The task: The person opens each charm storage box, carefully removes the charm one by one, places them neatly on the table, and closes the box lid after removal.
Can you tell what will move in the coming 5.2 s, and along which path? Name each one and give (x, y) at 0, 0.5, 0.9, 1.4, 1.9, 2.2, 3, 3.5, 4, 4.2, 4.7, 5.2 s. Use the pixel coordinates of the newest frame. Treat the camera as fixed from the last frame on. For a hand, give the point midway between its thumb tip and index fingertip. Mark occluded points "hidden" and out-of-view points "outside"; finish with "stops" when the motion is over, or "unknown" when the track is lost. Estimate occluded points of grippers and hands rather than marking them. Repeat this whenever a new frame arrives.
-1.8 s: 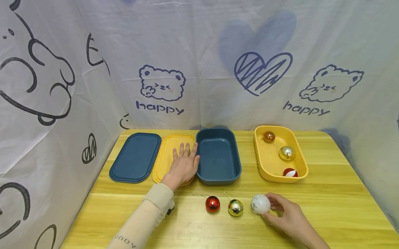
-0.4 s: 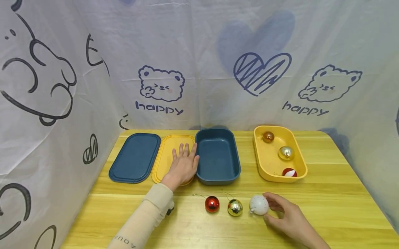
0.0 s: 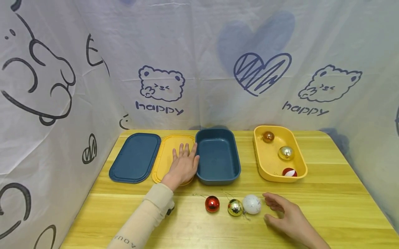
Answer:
right hand: (258, 201) (260, 196) (269, 179) (271, 163) (270, 154) (270, 147) (265, 140) (264, 135) (266, 133) (266, 133) (267, 135) (264, 137)

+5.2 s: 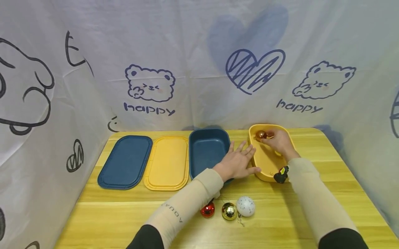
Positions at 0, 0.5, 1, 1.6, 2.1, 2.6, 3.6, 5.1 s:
bronze bauble: (261, 136) (256, 138) (255, 139) (257, 138) (259, 139) (256, 144) (241, 170) (208, 221)
left hand: (254, 156) (254, 156) (253, 156) (254, 157) (250, 154) (226, 151) (207, 156) unknown
right hand: (259, 136) (252, 138) (252, 138) (254, 137) (256, 138) (253, 145) (237, 169) (207, 217)

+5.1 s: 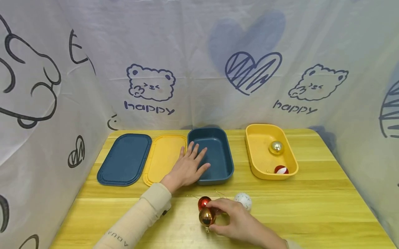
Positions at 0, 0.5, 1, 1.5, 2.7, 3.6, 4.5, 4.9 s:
bronze bauble: (207, 216) (208, 224) (207, 229) (206, 230) (205, 231) (206, 231) (210, 231) (210, 231)
right hand: (206, 212) (206, 221) (206, 224) (204, 224) (204, 226) (205, 227) (213, 215) (231, 191)

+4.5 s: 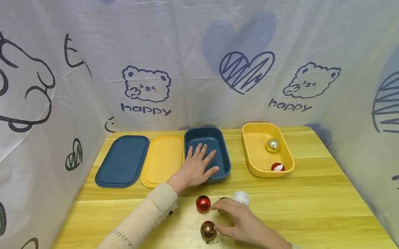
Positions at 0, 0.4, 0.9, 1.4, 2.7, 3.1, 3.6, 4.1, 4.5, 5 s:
large pale gold bauble: (272, 145) (272, 145) (272, 145) (272, 145) (266, 145) (261, 144) (260, 144) (259, 142) (260, 142) (252, 154)
left hand: (215, 157) (224, 156) (239, 155) (246, 153) unknown
right hand: (210, 213) (228, 190) (251, 162) (263, 146) (262, 141) (259, 144) (257, 143) (257, 142) (257, 143) (251, 154)

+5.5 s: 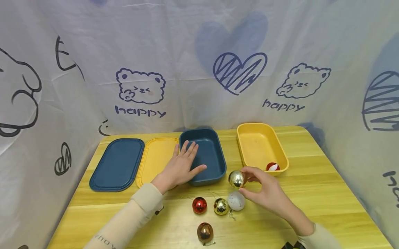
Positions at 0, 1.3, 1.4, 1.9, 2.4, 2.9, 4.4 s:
large pale gold bauble: (236, 179) (225, 226) (224, 228) (226, 230) (226, 231) (223, 234) (223, 234)
right hand: (237, 178) (222, 221) (222, 223) (223, 225) (223, 226) (226, 226) (264, 160)

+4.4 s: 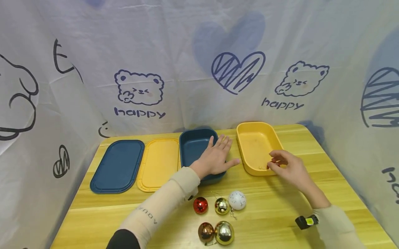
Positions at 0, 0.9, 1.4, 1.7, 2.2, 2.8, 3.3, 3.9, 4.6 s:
red and white bauble: (273, 165) (273, 165) (271, 165) (269, 165) (265, 163) (260, 159) (259, 158) (259, 157) (265, 157)
left hand: (233, 148) (241, 147) unknown
right hand: (264, 159) (268, 156) (265, 158) (264, 158) (258, 157) (254, 155) (254, 155) (254, 154) (258, 155)

